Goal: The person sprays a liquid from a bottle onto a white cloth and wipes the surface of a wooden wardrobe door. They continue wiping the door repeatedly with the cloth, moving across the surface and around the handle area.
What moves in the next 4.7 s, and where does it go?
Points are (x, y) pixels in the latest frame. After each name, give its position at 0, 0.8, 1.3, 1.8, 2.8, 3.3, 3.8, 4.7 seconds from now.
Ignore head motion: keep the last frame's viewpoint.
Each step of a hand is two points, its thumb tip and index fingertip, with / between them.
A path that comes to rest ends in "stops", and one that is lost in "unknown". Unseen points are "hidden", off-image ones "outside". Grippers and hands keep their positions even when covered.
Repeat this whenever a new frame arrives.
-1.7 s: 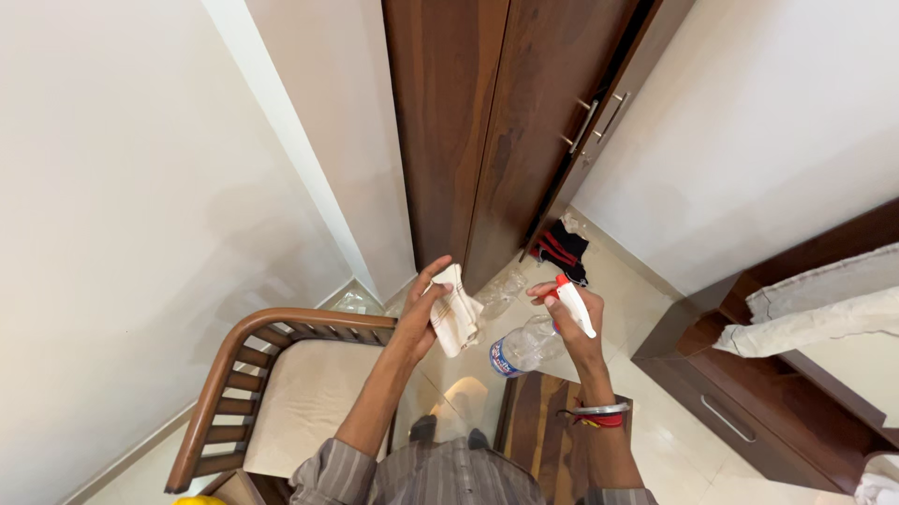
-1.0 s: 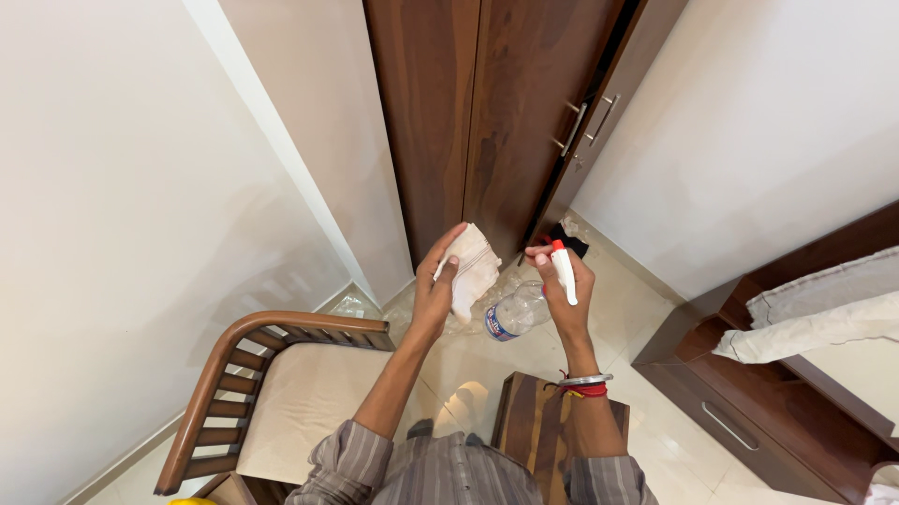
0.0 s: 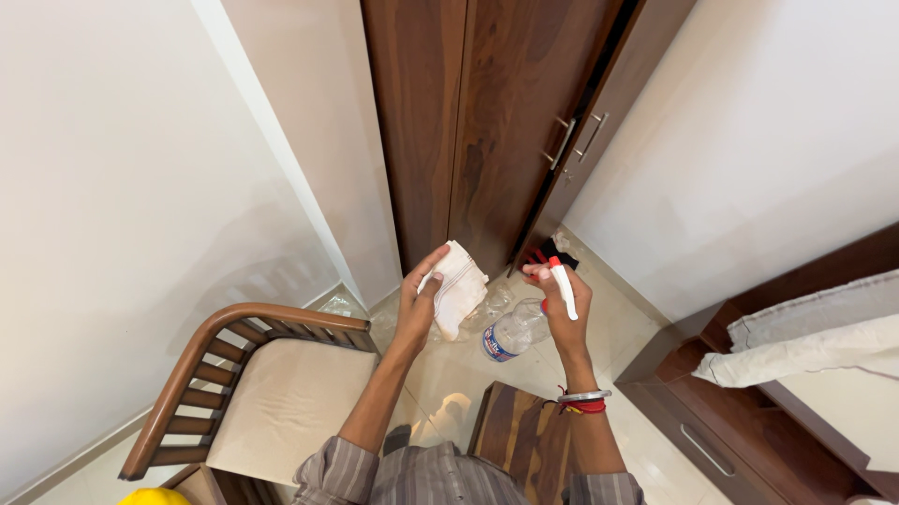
white folded cloth: (457, 288) (397, 274) (372, 259) (389, 241) (465, 187) (468, 180) (470, 172) hidden
clear spray bottle with white and red nozzle: (525, 320) (463, 298) (436, 267) (462, 247) (547, 197) (561, 195) (544, 193) (487, 161)
left hand: (440, 277)/(448, 249) (378, 266)/(383, 238) (353, 252)/(359, 224) (375, 231)/(386, 206) (446, 184)/(452, 156) (451, 175)/(463, 153) (454, 167)/(472, 146) (493, 202)/(502, 181)
right hand: (545, 269)/(533, 272) (474, 249)/(467, 257) (457, 223)/(451, 230) (491, 202)/(483, 206) (549, 166)/(546, 183) (584, 154)/(576, 170) (560, 168)/(552, 170) (461, 175)/(481, 139)

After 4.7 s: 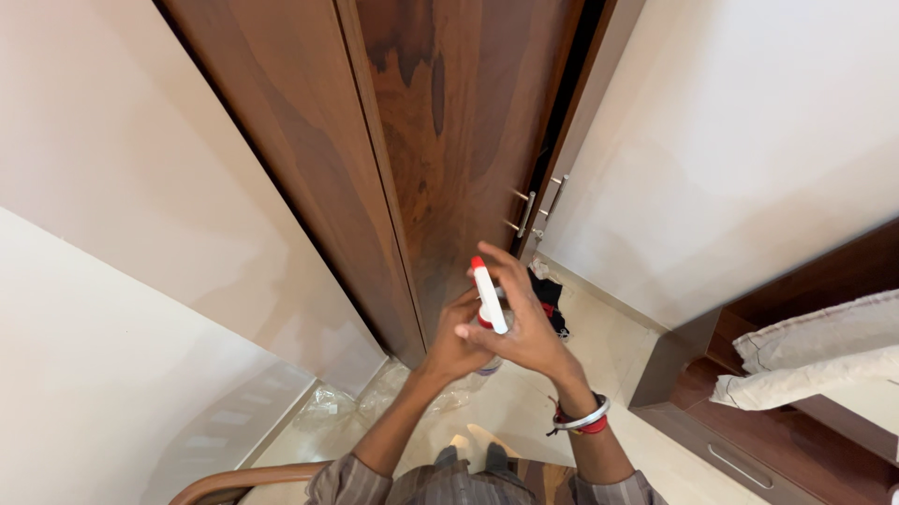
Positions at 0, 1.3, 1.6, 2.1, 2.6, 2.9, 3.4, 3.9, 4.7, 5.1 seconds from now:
white folded cloth: hidden (622, 412) (662, 486) outside (664, 497) (672, 479) (697, 431) (690, 339) (562, 140) (627, 51)
clear spray bottle with white and red nozzle: (489, 311) (548, 381) (584, 426) (618, 435) (636, 438) (618, 433) (667, 439) (667, 439) hidden hidden
left hand: (502, 335)/(507, 309) (555, 391)/(555, 369) (587, 440)/(587, 418) (614, 444)/(616, 425) (631, 449)/(637, 426) (616, 449)/(619, 424) (629, 418)/(632, 383) (667, 364)/(675, 302) (527, 197)/(516, 161) (537, 164)/(524, 130)
right hand: (461, 335)/(474, 277) (647, 423)/(648, 412) outside/(684, 496) outside outside (686, 502)/(690, 496) (719, 458)/(717, 445) (644, 378)/(671, 339) (546, 186)/(573, 132) (619, 71)/(635, 34)

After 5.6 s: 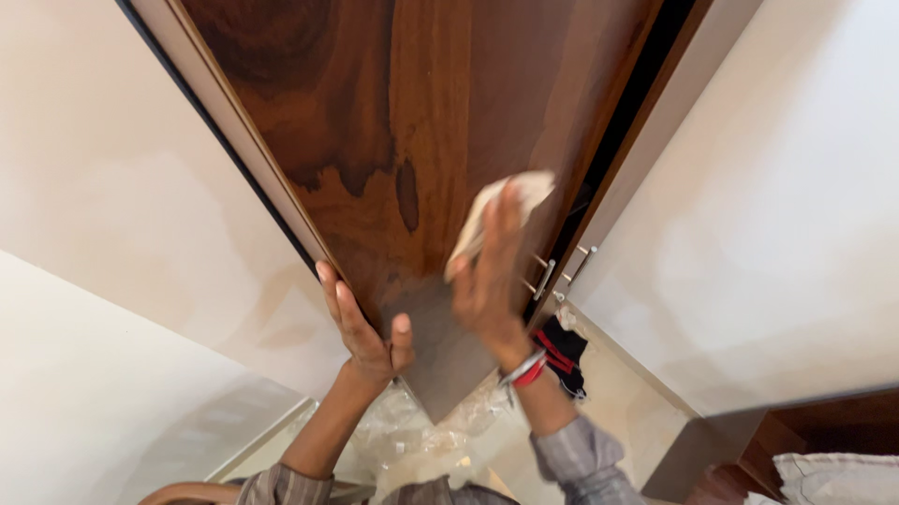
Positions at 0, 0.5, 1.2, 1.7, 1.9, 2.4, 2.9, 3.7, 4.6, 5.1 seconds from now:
white folded cloth: (494, 213) (513, 250) (500, 226) (513, 247) (529, 191) (500, 229) (565, 244) (548, 226) (483, 242) (552, 193)
left hand: (399, 315)/(337, 286) (390, 322)/(345, 293) (377, 319)/(351, 296) (380, 329)/(357, 309) (377, 330)/(354, 310) (377, 325)/(354, 305) (380, 323)/(358, 304) (381, 323)/(358, 301) (385, 316)/(361, 296) (387, 317)/(365, 301)
right hand: (464, 260)/(492, 206) (501, 266)/(522, 221) (483, 260)/(497, 217) (508, 254)/(543, 213) (531, 198)/(561, 150) (495, 241)/(531, 197) (578, 237)/(590, 224) (564, 223)/(574, 202) (475, 263)/(503, 219) (563, 181)/(587, 154)

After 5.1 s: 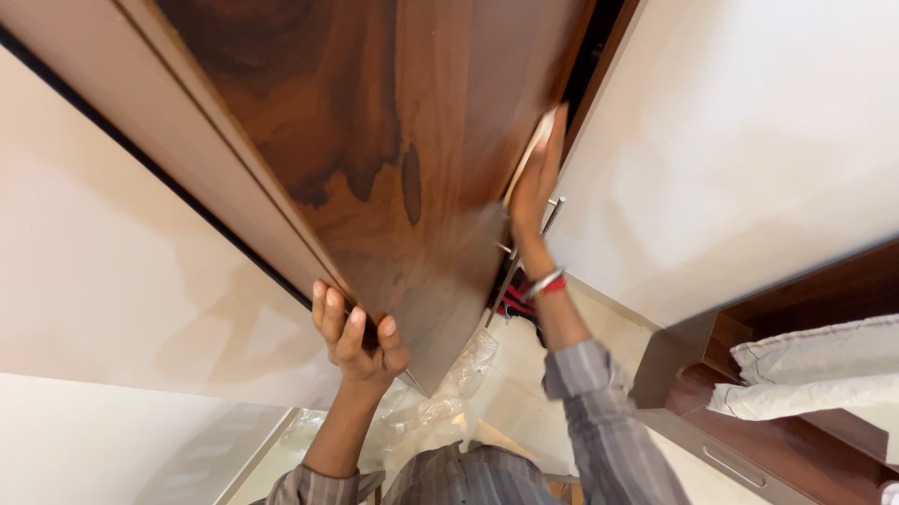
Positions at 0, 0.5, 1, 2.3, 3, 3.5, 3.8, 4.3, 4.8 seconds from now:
white folded cloth: (531, 156) (468, 229) (418, 291) (410, 337) (428, 311) (390, 351) (435, 283) (471, 245) (450, 258)
left hand: (384, 320)/(358, 309) (379, 327)/(353, 313) (374, 339)/(350, 320) (333, 352)/(316, 319) (344, 386)/(310, 362) (330, 381)/(292, 359) (329, 390)/(288, 370) (337, 373)/(287, 365) (338, 371)/(288, 357)
right hand: (543, 142)/(562, 108) (470, 239)/(499, 178) (418, 306)/(435, 250) (408, 347)/(445, 292) (428, 317)/(467, 269) (380, 371)/(421, 313) (419, 317)/(470, 251) (462, 270)/(499, 208) (434, 293)/(459, 229)

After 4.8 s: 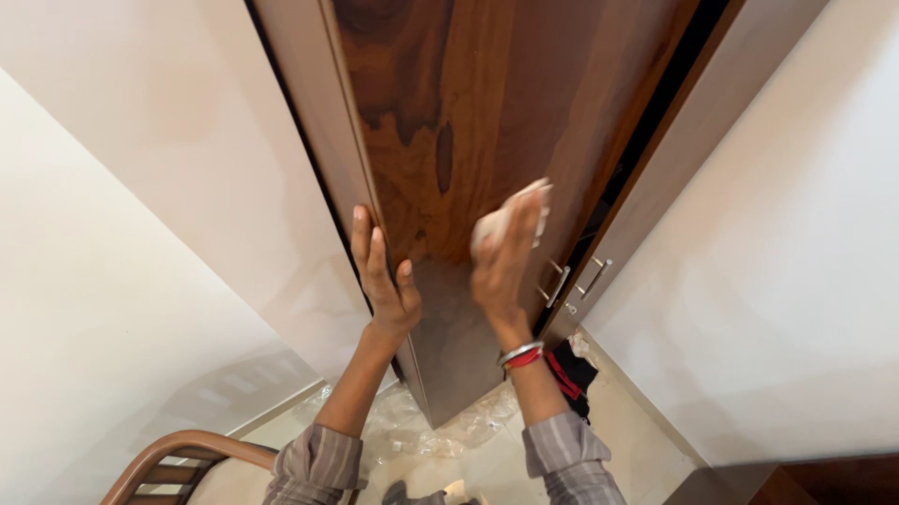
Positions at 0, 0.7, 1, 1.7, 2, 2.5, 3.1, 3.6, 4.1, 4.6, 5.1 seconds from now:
white folded cloth: (508, 216) (558, 203) (561, 140) (576, 122) (546, 167) (579, 165) (609, 162) (517, 230) (600, 185) (559, 194) (527, 189)
left hand: (402, 260)/(378, 228) (411, 257)/(380, 227) (410, 257)/(377, 227) (420, 260)/(385, 238) (420, 262)/(386, 240) (420, 267)/(384, 246) (423, 272)/(386, 246) (422, 272)/(388, 247) (422, 275)/(387, 247) (420, 275)/(389, 252) (417, 280)/(392, 253)
right hand: (488, 238)/(523, 197) (549, 214)/(589, 182) (539, 169)/(585, 121) (543, 161)/(580, 108) (514, 195)/(523, 157) (552, 187)/(584, 148) (598, 174)/(631, 143) (488, 258)/(514, 223) (596, 196)/(625, 170) (531, 216)/(559, 179) (502, 219)/(523, 177)

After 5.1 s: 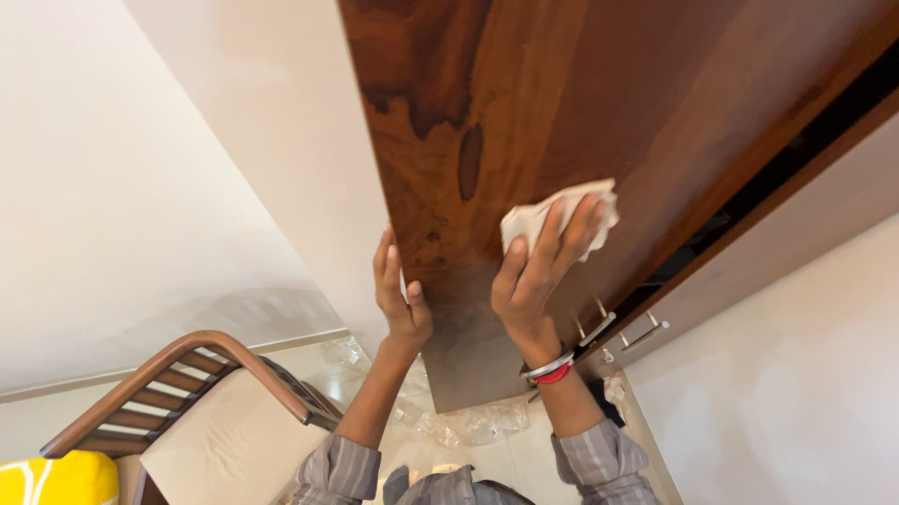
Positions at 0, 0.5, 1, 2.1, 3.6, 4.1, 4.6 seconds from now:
white folded cloth: (559, 220) (506, 258) (456, 212) (481, 276) (429, 248) (497, 240) (517, 199)
left hand: (412, 280)/(391, 245) (412, 277)/(400, 243) (387, 285)/(395, 240) (384, 291)/(404, 248) (387, 320)/(377, 271) (437, 324)/(428, 283) (426, 284)/(392, 216)
right hand: (522, 244)/(559, 206) (475, 278)/(491, 246) (423, 251)/(417, 207) (455, 298)/(452, 274) (387, 289)/(396, 255) (475, 263)/(505, 232) (479, 231)/(500, 190)

